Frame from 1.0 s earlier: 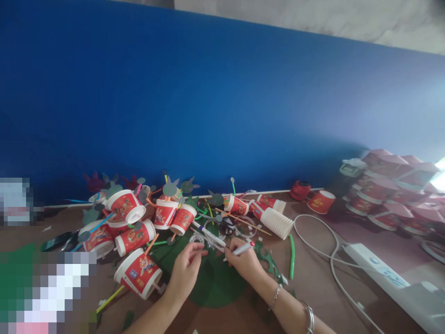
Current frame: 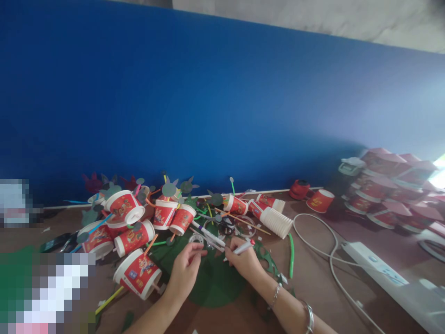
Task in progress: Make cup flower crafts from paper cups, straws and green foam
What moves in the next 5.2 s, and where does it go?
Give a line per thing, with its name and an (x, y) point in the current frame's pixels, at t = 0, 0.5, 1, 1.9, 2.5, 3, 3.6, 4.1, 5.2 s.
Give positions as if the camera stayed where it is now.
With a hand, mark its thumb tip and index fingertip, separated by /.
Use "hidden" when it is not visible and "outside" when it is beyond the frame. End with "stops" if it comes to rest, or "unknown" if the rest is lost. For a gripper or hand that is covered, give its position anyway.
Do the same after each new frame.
white marker with red end: (239, 250) (239, 251) (239, 251) (238, 250) (238, 251) (238, 251) (237, 251) (241, 247) (231, 256)
right hand: (227, 250)/(233, 256) (225, 251)/(232, 257) (225, 251)/(232, 257) (225, 250)/(231, 258) (224, 251)/(230, 258) (225, 251)/(231, 258) (224, 250)/(230, 258) (228, 249)/(233, 255) (219, 253)/(225, 260)

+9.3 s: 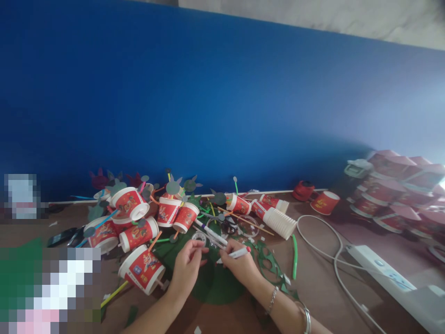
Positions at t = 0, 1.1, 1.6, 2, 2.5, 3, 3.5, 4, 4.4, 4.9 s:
white marker with red end: (234, 255) (233, 256) (233, 255) (232, 255) (237, 251) (256, 237) (256, 238) (231, 254) (230, 257) (228, 260)
round green foam sheet: (213, 271) (213, 271) (213, 271) (213, 271) (213, 271) (217, 275) stops
right hand: (222, 252)/(227, 259) (221, 253)/(226, 258) (221, 253)/(226, 258) (221, 253)/(226, 259) (225, 251)/(229, 256) (246, 233)/(249, 241) (245, 235)/(249, 242) (219, 249)/(225, 255) (218, 255)/(223, 261) (217, 258)/(221, 263)

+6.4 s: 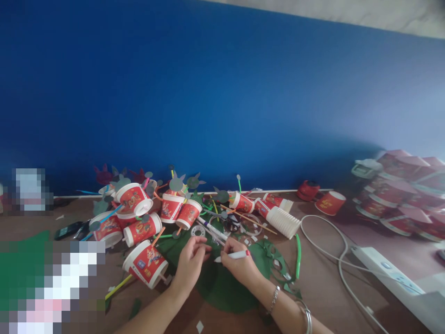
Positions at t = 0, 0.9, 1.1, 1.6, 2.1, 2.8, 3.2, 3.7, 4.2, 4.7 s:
right hand: (224, 254)/(226, 257) (224, 258)/(227, 260) (223, 258)/(226, 261) (219, 256)/(224, 261) (227, 245)/(234, 254) (225, 250)/(230, 257) (226, 249)/(230, 255) (230, 249)/(234, 255) (231, 252)/(235, 257) (228, 253)/(232, 258)

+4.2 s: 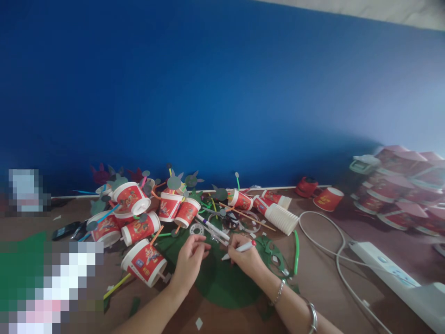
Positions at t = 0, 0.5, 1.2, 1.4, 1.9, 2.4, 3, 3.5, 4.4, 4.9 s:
right hand: (230, 249)/(234, 254) (227, 250)/(231, 255) (226, 239)/(232, 249) (227, 238)/(231, 246) (224, 252)/(231, 257) stops

